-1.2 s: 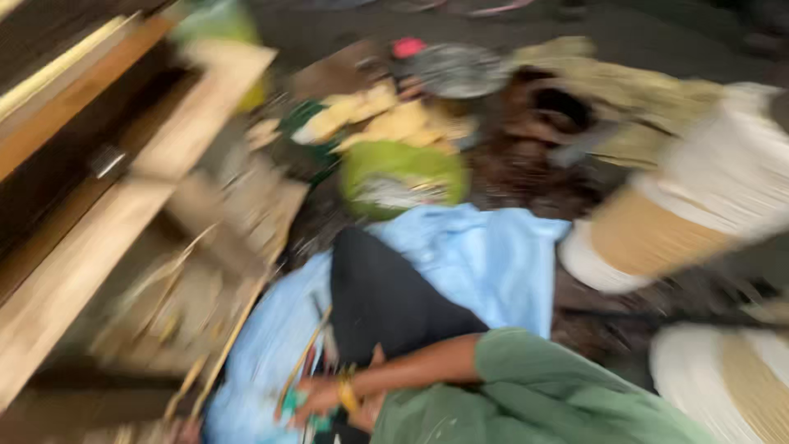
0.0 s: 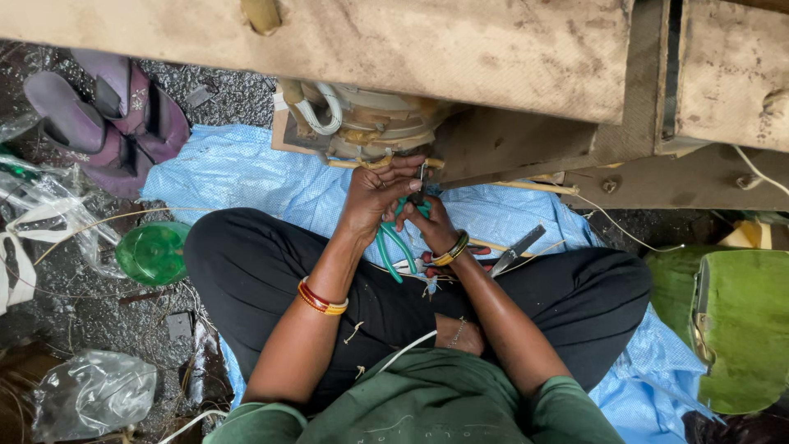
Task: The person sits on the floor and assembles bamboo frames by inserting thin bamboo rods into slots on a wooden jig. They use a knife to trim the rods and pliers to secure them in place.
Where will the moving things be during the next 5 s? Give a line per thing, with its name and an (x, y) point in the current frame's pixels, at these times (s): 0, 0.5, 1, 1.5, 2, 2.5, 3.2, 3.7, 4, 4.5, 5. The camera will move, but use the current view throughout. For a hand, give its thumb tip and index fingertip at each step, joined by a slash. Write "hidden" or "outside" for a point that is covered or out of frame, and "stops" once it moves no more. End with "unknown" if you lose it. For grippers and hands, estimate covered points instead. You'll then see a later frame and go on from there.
green-handled needle-nose pliers: (415, 202) (448, 208) (439, 227) (429, 210) (432, 206) (431, 202) (431, 203) (465, 223) (465, 215) (470, 225) (476, 221)
left hand: (416, 186)/(420, 161) (421, 191)/(424, 162) (410, 179)/(427, 161) (411, 176)/(429, 161) (412, 171)/(429, 160) (412, 171)/(430, 160) (410, 166)/(428, 155) (420, 163)/(433, 147) (422, 165)/(435, 149) (427, 181)/(438, 167) (435, 187)/(442, 171)
right hand: (399, 201)/(393, 212) (435, 220)/(453, 229) (428, 236)/(417, 235) (417, 215)/(406, 213) (420, 213)/(407, 207) (422, 209)/(413, 213) (412, 210)/(419, 219) (457, 238)/(456, 228) (454, 231)/(460, 209) (458, 243)/(458, 222) (463, 236)/(465, 224)

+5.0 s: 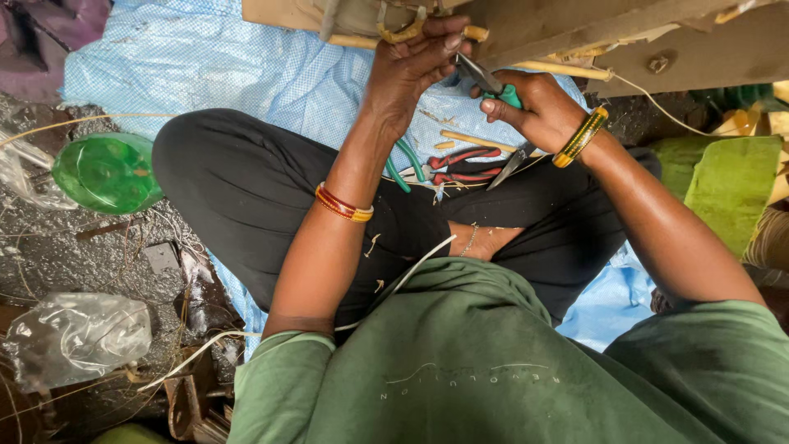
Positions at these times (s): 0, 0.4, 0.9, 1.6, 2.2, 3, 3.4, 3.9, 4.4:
green-handled needle-nose pliers: (496, 89) (513, 101) (491, 99) (500, 86) (463, 128) (475, 91) (480, 87) (454, 164) (454, 164)
left hand: (455, 44)/(462, 22) (455, 43)/(458, 23) (448, 35)/(458, 17) (456, 37)/(461, 17) (445, 31)/(463, 12) (445, 27)/(465, 13) (445, 34)/(463, 10) (437, 70)/(463, 20) (441, 39)/(465, 24)
right hand: (482, 108)/(480, 96) (501, 105)/(493, 141) (481, 107)/(488, 86) (488, 95)/(511, 85) (455, 143)/(439, 134) (458, 96)/(457, 110) (472, 109)/(461, 111) (483, 133)/(485, 111) (546, 36)/(534, 20)

